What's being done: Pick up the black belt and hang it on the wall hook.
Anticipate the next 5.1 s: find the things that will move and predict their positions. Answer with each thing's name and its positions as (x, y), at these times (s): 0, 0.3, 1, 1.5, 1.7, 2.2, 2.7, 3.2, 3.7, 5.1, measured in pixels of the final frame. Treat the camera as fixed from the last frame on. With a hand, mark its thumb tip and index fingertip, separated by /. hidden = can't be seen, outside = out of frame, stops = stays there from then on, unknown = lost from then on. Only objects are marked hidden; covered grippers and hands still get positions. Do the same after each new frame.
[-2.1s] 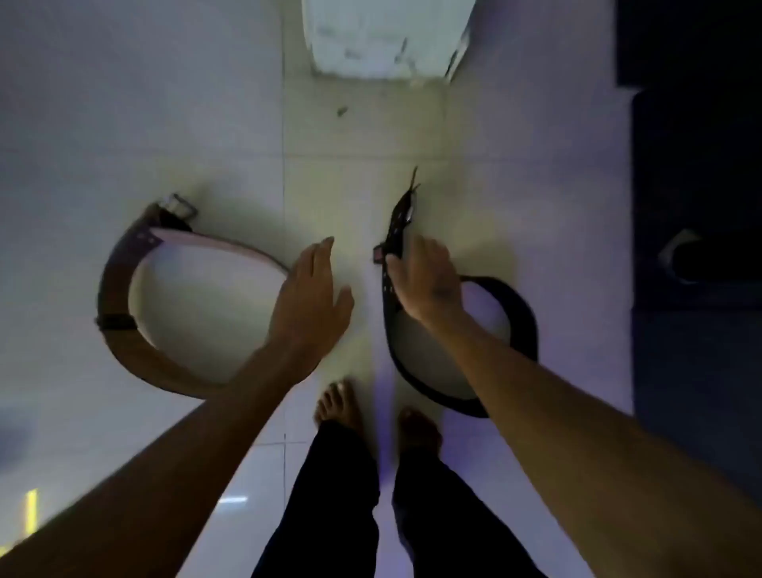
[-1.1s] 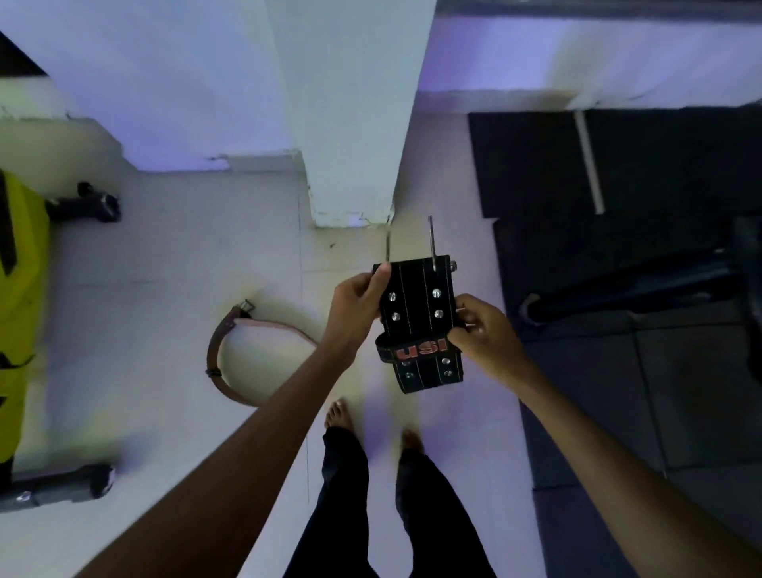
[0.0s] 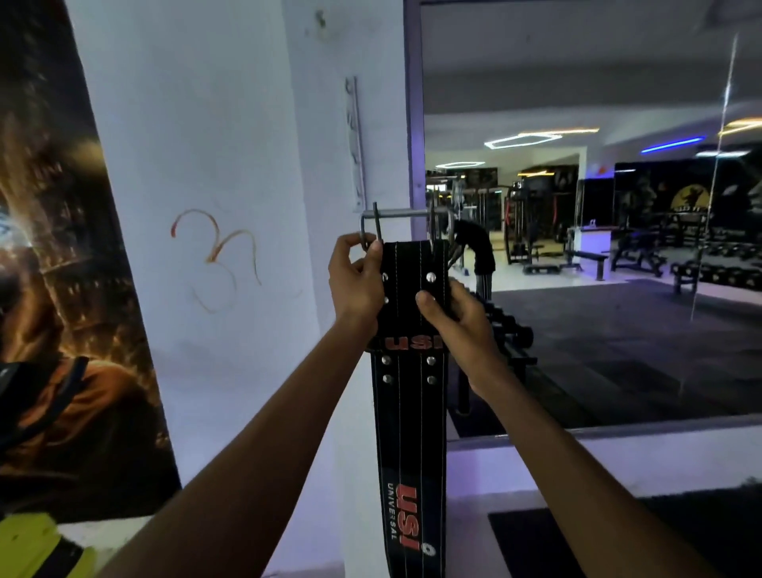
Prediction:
black USI weightlifting belt: (411, 405) (393, 392) (388, 386) (383, 382) (381, 375) (385, 382) (387, 390) (387, 382) (398, 388) (365, 285)
left hand: (375, 243)/(375, 244) (371, 196)/(370, 195) (347, 199)/(344, 201) (342, 195)/(335, 197) (339, 194)/(332, 198) (352, 225)/(364, 229) (390, 384)/(390, 375) (381, 328)/(383, 315) (386, 403)/(391, 395) (348, 199)/(335, 188)
right hand: (417, 295)/(418, 285) (410, 345)/(417, 343) (402, 324)/(403, 318) (398, 436)/(406, 429) (418, 262)/(425, 272) (389, 198)/(392, 198) (396, 192)/(400, 191) (401, 196)/(403, 195) (407, 214)/(412, 209) (368, 199)/(381, 182)

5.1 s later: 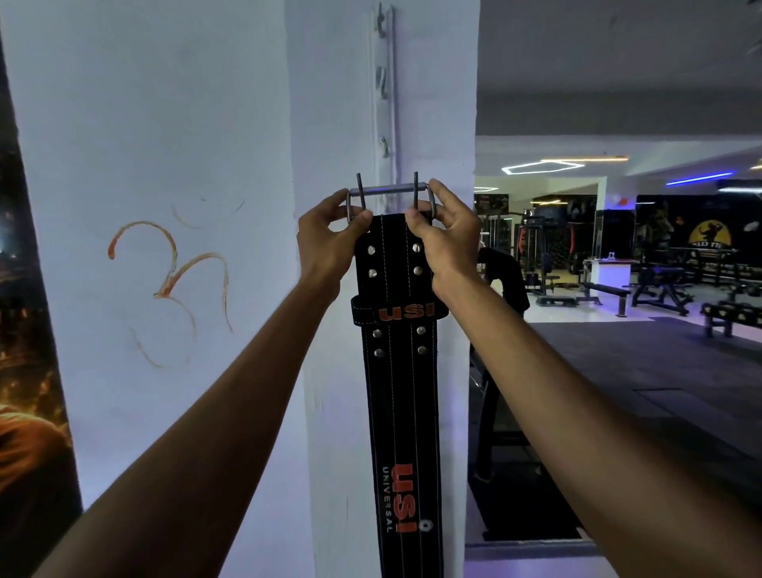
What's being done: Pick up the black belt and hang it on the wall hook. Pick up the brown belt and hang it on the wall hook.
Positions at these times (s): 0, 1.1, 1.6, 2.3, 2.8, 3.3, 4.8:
left hand: (372, 213)/(348, 194) (346, 307)/(330, 296) outside outside outside outside (374, 548)/(372, 464)
right hand: (406, 215)/(430, 188) (432, 279)/(437, 248) outside outside outside outside outside/(424, 576)

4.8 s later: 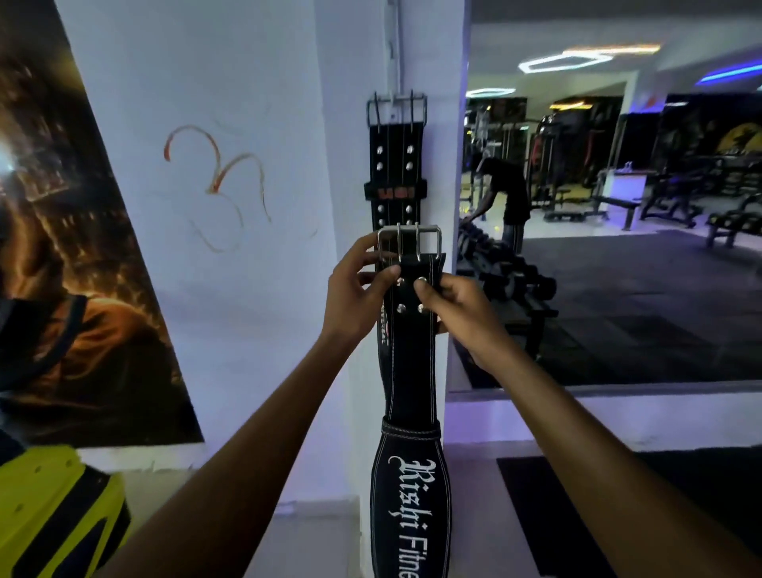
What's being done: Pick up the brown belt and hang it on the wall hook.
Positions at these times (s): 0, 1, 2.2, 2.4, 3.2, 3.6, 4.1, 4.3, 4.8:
brown and black Rishi Fitness belt: (411, 435) (411, 316) (412, 312) (414, 302) (438, 307) (437, 315) (458, 307) (459, 283) (412, 207)
left hand: (390, 271)/(388, 238) (392, 94)/(387, 74) (389, 110)/(385, 101) (390, 91)/(372, 80) (422, 348)/(424, 339) (418, 319)/(419, 304) (395, 146)/(390, 136) (415, 68)/(404, 46) (383, 20)/(381, 10)
right hand: (415, 277)/(413, 292) (409, 355)/(416, 356) (425, 92)/(434, 75) (418, 76)/(420, 73) (457, 60)/(464, 60) (450, 91)/(457, 89) (464, 96)/(496, 88) (453, 72)/(469, 64) (417, 28)/(424, 10)

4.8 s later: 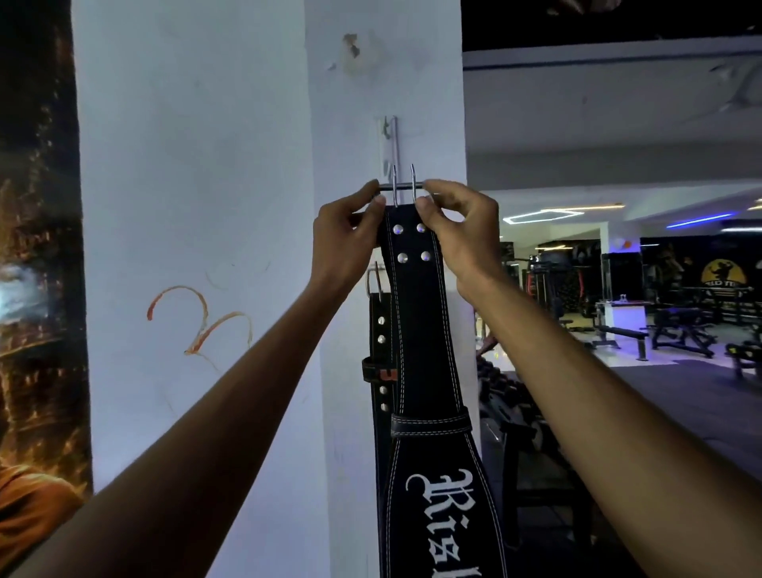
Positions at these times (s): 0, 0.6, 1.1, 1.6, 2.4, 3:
brown and black Rishi Fitness belt: (431, 435) (414, 350) (406, 360) stops
left hand: (383, 195)/(381, 185) (383, 169)/(383, 161) (385, 186)/(375, 175) (385, 184)/(378, 181) (379, 180)/(381, 181) (380, 289)/(381, 282)
right hand: (423, 202)/(429, 185) (406, 169)/(413, 163) (398, 184)/(409, 174) (396, 176)/(408, 173) (400, 175)/(413, 169) (404, 252)/(413, 230)

